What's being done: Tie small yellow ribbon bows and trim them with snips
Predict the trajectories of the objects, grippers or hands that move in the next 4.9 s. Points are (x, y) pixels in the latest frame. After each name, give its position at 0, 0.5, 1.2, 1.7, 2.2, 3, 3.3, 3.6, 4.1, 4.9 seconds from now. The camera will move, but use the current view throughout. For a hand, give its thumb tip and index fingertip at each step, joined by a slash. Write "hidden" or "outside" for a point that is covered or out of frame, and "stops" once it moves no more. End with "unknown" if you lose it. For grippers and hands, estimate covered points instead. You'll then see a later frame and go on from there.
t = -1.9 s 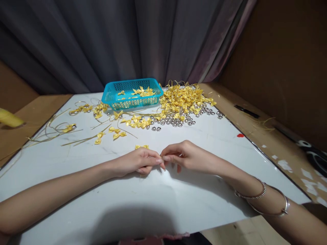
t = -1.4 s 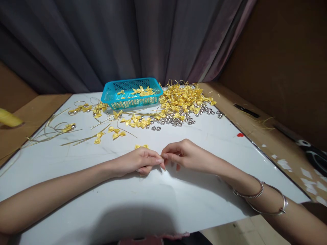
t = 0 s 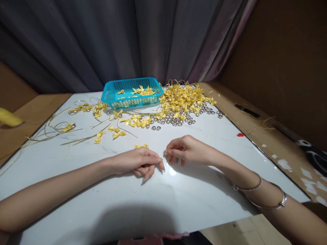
thin gold thread: (163, 157) (164, 157) (162, 158) (163, 156) (163, 154) (163, 150) stops
left hand: (163, 160)/(163, 171) (164, 164)/(161, 177) (164, 163)/(162, 177) (164, 164)/(160, 179) (167, 155)/(166, 158) (163, 150)/(162, 162) (164, 149)/(161, 160) (164, 149)/(160, 160) (165, 151)/(161, 163) (162, 153)/(161, 162)
right hand: (169, 153)/(167, 159) (171, 150)/(168, 154) (169, 154)/(164, 155) (172, 147)/(172, 149) (170, 155)/(162, 148) (173, 145)/(164, 138) (169, 150)/(161, 142) (170, 148)/(161, 143) (170, 149)/(164, 143) (167, 148)/(161, 147)

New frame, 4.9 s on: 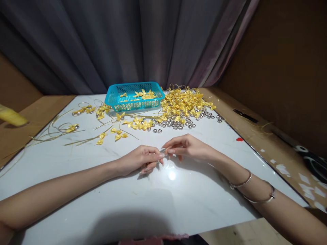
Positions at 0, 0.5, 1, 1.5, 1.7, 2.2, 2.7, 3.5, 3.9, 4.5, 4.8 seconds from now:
thin gold thread: (164, 153) (164, 153) (164, 153) (164, 153) (164, 153) (165, 153) (165, 153) outside (18, 136) (48, 139) (90, 108)
right hand: (168, 150)/(162, 149) (168, 150)/(165, 153) (167, 153)/(166, 155) (167, 152)/(166, 155) (167, 151)/(166, 154) (168, 151)/(167, 153) (170, 149)/(167, 150) (143, 106)/(143, 119) (203, 141)/(204, 151) (138, 166)/(140, 184) (115, 107)/(84, 121)

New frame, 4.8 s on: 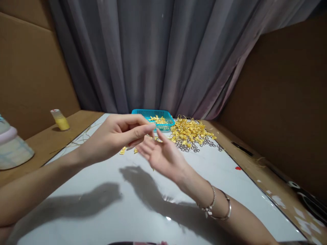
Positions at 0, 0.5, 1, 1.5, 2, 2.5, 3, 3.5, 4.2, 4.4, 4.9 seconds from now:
thin gold thread: (155, 129) (132, 150) (115, 158) (168, 181) (186, 184) (188, 195) (189, 206) (189, 199) (190, 191) stops
left hand: (152, 128)/(148, 138) (123, 143)/(120, 151) (105, 151)/(101, 156) (166, 171)/(167, 157) (194, 182)/(183, 192) (192, 197)/(183, 205) (189, 206)/(181, 211) (192, 201)/(177, 205) (192, 192)/(179, 196) stops
right hand: (156, 129)/(143, 134) (212, 159)/(215, 160) (216, 173)/(214, 172) (192, 173)/(190, 153) (188, 192)/(192, 160) (186, 187)/(192, 204) (184, 191)/(186, 209) (233, 174)/(228, 182) (263, 191)/(246, 173) (264, 186)/(259, 177) (243, 179)/(244, 172)

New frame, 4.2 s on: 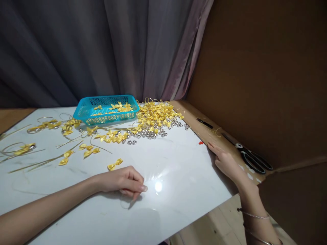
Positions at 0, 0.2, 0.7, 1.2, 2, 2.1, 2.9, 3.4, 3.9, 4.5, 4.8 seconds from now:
thin gold thread: (145, 189) (146, 188) (146, 188) (146, 188) (145, 190) (145, 190) (145, 189) (146, 186) (134, 173) (122, 178) (121, 182)
left hand: (146, 190)/(132, 198) (146, 189)/(132, 199) (146, 189)/(133, 198) (146, 188)/(133, 199) (145, 190)/(132, 200) (145, 190)/(132, 200) (145, 189)/(132, 200) (147, 186)/(136, 198) (136, 170)/(135, 178) (122, 177)/(123, 189) (124, 182)/(121, 195)
right hand: (218, 157)/(206, 144) (218, 154)/(216, 146) (204, 151)/(205, 145) (212, 153)/(210, 139) (217, 155)/(217, 158) (217, 154)/(218, 157) (225, 148)/(223, 148) (228, 146)/(227, 141) (147, 160)/(148, 161) (121, 171)/(122, 176) (120, 181)/(124, 186)

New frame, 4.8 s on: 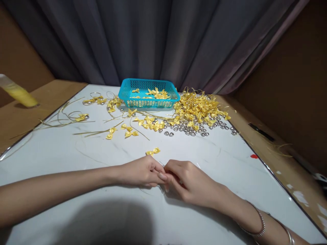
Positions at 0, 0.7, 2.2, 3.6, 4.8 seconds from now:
thin gold thread: (166, 177) (169, 173) (170, 173) (168, 167) (167, 172)
left hand: (173, 181)/(166, 191) (169, 173)/(165, 178) (170, 176)/(166, 181) (163, 171)/(164, 178) (163, 171)/(165, 178)
right hand: (166, 176)/(167, 182) (169, 159)/(177, 180) (172, 164)/(171, 173) (173, 167)/(172, 167) (169, 176)/(172, 174)

